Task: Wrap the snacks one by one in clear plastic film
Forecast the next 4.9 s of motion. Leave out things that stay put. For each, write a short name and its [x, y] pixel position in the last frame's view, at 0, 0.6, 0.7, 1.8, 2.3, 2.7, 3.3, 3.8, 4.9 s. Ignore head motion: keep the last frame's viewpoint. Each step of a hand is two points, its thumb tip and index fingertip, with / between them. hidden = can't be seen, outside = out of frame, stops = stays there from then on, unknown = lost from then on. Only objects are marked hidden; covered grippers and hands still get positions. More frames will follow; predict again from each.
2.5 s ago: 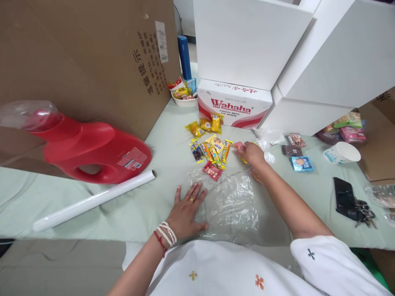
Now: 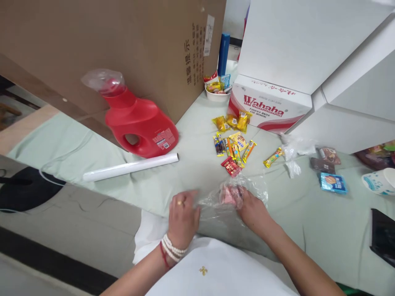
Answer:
clear plastic film sheet: [231, 200] [232, 204] [232, 206] [227, 211] [231, 210] [232, 202] [228, 193] [233, 195] [237, 195]
left hand: [199, 206]/[200, 198] [209, 213]/[219, 210] [209, 204]/[215, 194] [200, 202]/[212, 192] [191, 221]/[208, 205] [208, 230]/[214, 206] [198, 184]/[198, 189] [199, 189]/[206, 181] [224, 185]/[223, 171]
right hand: [241, 203]/[230, 188] [239, 200]/[230, 187] [240, 201]/[230, 186] [236, 209]/[229, 191] [253, 232]/[244, 231] [254, 203]/[243, 201] [253, 186]/[251, 190] [226, 175]/[224, 178] [228, 162]/[229, 168]

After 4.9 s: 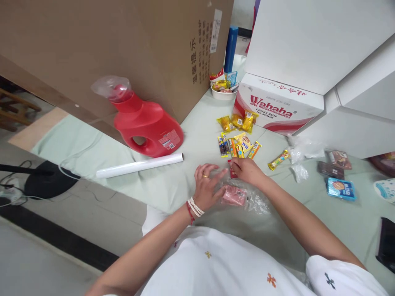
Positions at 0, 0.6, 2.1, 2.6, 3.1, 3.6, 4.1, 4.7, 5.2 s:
pink snack packet: [235, 196] [227, 194] [234, 198] [243, 194] [324, 205] [325, 186] stops
clear plastic film sheet: [239, 197] [223, 191] [239, 200] [245, 196] [325, 205] [326, 186] [329, 187] stops
clear plastic film sheet: [300, 173] [300, 173] [300, 173] [300, 173] [300, 173] [300, 173] [294, 173] [254, 188] [247, 187]
left hand: [227, 187]/[226, 172] [218, 182]/[217, 167] [232, 196]/[225, 190] [245, 193]/[243, 197] unknown
right hand: [231, 164]/[232, 170] [229, 195]/[222, 189] [256, 202]/[254, 203] [241, 201]/[238, 188] [333, 208]/[333, 206] [340, 189]/[344, 187] [299, 172]/[295, 170] [262, 188]/[256, 188] [273, 191]/[268, 186]

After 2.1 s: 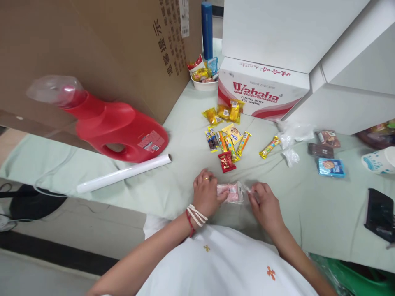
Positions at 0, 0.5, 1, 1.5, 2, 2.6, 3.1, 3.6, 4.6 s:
pink snack packet: [228, 192] [235, 188] [316, 187] [316, 168] stops
clear plastic film sheet: [233, 193] [237, 190] [316, 186] [316, 167] stops
clear plastic film sheet: [291, 157] [291, 157] [291, 157] [291, 157] [286, 159] [245, 181] [238, 180] [229, 181] [238, 178]
left hand: [226, 191]/[218, 186] [236, 188]/[235, 191] unknown
right hand: [249, 193]/[248, 195] [233, 195]/[229, 183] [324, 188]/[324, 186] [330, 169]/[333, 166] [289, 158]/[286, 156] [253, 180]/[248, 180] [263, 181]/[259, 177] [243, 190]/[242, 195] [234, 180]/[237, 181]

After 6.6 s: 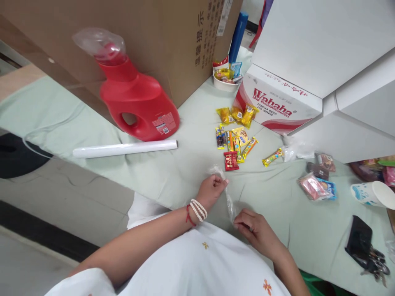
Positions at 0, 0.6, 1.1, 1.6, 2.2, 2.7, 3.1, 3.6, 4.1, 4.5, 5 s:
clear plastic film sheet: [227, 193] [237, 210] [238, 207] [237, 204] [232, 192] [227, 189] [229, 194] [229, 191] [231, 190] [241, 194] [242, 190]
left hand: [229, 180]/[221, 185] [236, 191]/[230, 197] [235, 190]/[232, 192] [235, 187]/[230, 192] [218, 169]/[216, 175] [215, 163]/[214, 167] [225, 187]/[214, 169] [217, 185]/[225, 181] [220, 181]/[225, 172] [236, 177]/[237, 171] [248, 173]/[244, 175]
right hand: [237, 224]/[235, 231] [232, 189]/[232, 190] [236, 182]/[236, 186] [239, 181]/[239, 186] [253, 179]/[253, 184] [237, 188]/[237, 193] [241, 184]/[242, 188] [251, 178]/[248, 183] [249, 173]/[249, 174] [252, 180]/[252, 177] [247, 185]/[244, 175]

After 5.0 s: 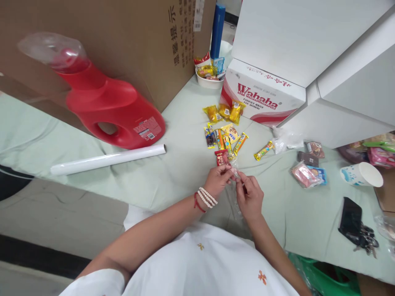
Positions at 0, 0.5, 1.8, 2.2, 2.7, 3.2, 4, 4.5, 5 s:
clear plastic film sheet: [235, 187] [237, 181] [230, 165] [234, 167] [229, 167] [239, 176] [229, 173] [237, 177] [229, 175]
left hand: [239, 170]/[236, 173] [236, 172]/[235, 173] [229, 176]/[226, 177] [227, 180]/[224, 181] [227, 178]/[223, 181] [225, 174]/[220, 177] [212, 158]/[208, 164] [235, 174]/[233, 172] [217, 158]/[212, 171]
right hand: [239, 182]/[236, 172] [242, 179]/[242, 174] [243, 164]/[241, 167] [248, 176]/[248, 170] [235, 177]/[232, 176] [244, 175]/[243, 176] [237, 179]/[238, 183] [238, 172]/[241, 178] [243, 176]/[245, 181]

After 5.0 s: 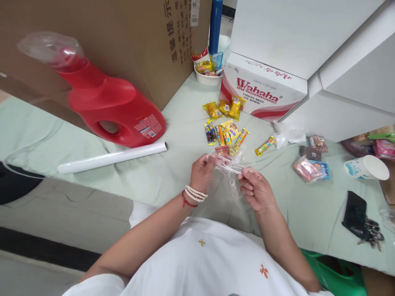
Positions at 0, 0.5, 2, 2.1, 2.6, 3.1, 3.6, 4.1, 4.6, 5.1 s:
clear plastic film sheet: [230, 170] [229, 168] [231, 195] [234, 194] [219, 192] [225, 191] stops
bunch of yellow and orange snack packets: [230, 134] [230, 134] [230, 134] [230, 134] [230, 134] [230, 134] [230, 134] [230, 135] [228, 133] [236, 128]
left hand: [216, 153]/[213, 166] [214, 156]/[214, 171] [219, 181]/[213, 186] [217, 180]/[216, 187] [194, 166]/[194, 174] [207, 183]/[208, 165] [204, 180]/[205, 162] [204, 180]/[204, 162] [205, 185]/[203, 167] [205, 185]/[203, 167]
right hand: [243, 170]/[245, 175] [234, 173]/[235, 178] [248, 198]/[249, 200] [250, 185]/[252, 177] [246, 168]/[248, 177] [251, 172]/[253, 181] [264, 147]/[264, 152] [231, 127]/[236, 123] [226, 131]/[230, 132] [238, 133]/[239, 127]

